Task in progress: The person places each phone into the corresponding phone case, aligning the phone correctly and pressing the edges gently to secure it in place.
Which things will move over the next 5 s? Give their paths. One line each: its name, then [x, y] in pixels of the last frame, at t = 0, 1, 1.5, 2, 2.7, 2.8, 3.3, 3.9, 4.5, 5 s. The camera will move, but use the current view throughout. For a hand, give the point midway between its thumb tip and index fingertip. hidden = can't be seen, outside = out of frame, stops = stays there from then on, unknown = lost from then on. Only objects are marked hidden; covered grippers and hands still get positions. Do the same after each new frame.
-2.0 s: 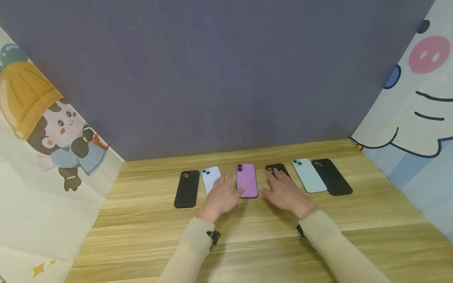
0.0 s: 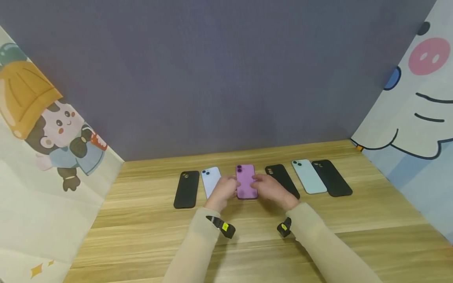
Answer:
pink phone: [246, 182] [247, 183] [248, 185] [248, 186] [248, 187] [247, 187] [243, 184] [238, 186] [237, 186] [234, 187]
left hand: [242, 183] [241, 179] [243, 186] [243, 189] [243, 188] [243, 187] [242, 178] [236, 176] stops
right hand: [254, 181] [260, 185] [257, 185] [259, 189] [258, 191] [257, 191] [253, 189] [265, 182] [279, 176] [281, 186]

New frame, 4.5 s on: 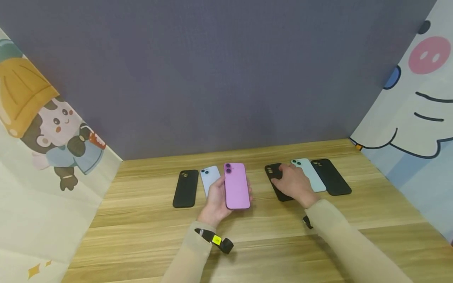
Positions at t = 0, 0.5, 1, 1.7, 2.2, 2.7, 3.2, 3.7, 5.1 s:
black phone case: [280, 181] [280, 180] [280, 180] [278, 179] [272, 178] [265, 177] [256, 178] [248, 180] [243, 185]
right hand: [279, 175] [280, 185] [283, 186] [280, 187] [272, 181] [265, 180] [255, 181] [248, 185] [242, 192]

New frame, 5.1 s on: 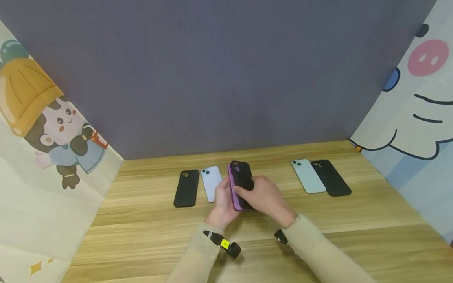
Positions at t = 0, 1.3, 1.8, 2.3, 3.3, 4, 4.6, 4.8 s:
black phone case: [243, 184] [243, 186] [244, 188] [248, 190] [256, 201] [255, 192] [254, 184] [253, 185]
left hand: [241, 175] [245, 174] [247, 180] [252, 182] [265, 192] [251, 187] [238, 178] [235, 177]
right hand: [243, 191] [244, 189] [251, 186] [256, 169] [255, 175] [263, 165] [269, 165] [269, 167]

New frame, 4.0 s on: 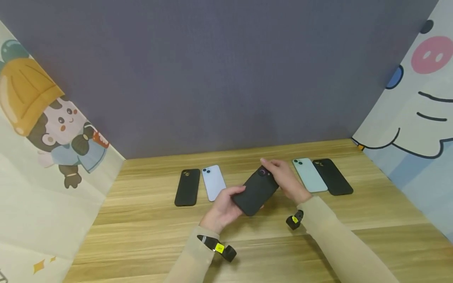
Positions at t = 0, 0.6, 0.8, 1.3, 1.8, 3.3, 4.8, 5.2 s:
black phone case: [256, 191] [255, 183] [254, 184] [253, 186] [253, 186] [252, 187] [248, 187] [245, 183]
left hand: [252, 186] [239, 177] [236, 177] [235, 178] [234, 179] [236, 178] [229, 176] [225, 173]
right hand: [264, 164] [270, 164] [270, 167] [270, 170] [269, 171] [270, 172] [265, 184] [268, 194]

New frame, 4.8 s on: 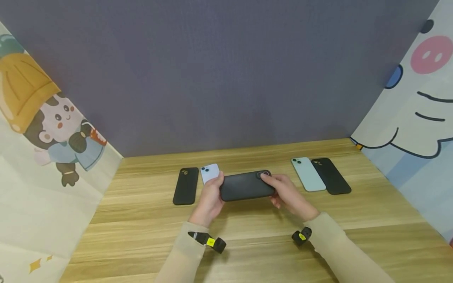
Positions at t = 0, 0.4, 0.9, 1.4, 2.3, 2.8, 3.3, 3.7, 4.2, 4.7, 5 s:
black phone case: [247, 186] [244, 182] [245, 179] [248, 176] [246, 176] [247, 176] [246, 184] [248, 187] [247, 176] stops
left hand: [228, 174] [224, 172] [229, 172] [233, 188] [230, 189] [231, 189] [224, 183] [230, 190] [231, 184] [241, 190] [243, 194]
right hand: [264, 183] [267, 193] [268, 187] [269, 186] [269, 186] [269, 186] [272, 190] [274, 186] [265, 183] [260, 190] [262, 190]

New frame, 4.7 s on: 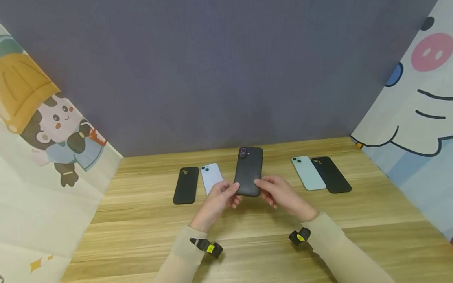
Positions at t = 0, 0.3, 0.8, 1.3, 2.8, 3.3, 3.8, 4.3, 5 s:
left hand: [240, 189] [243, 194] [244, 195] [243, 197] [246, 195] [245, 194] [245, 196] [244, 197] [225, 185]

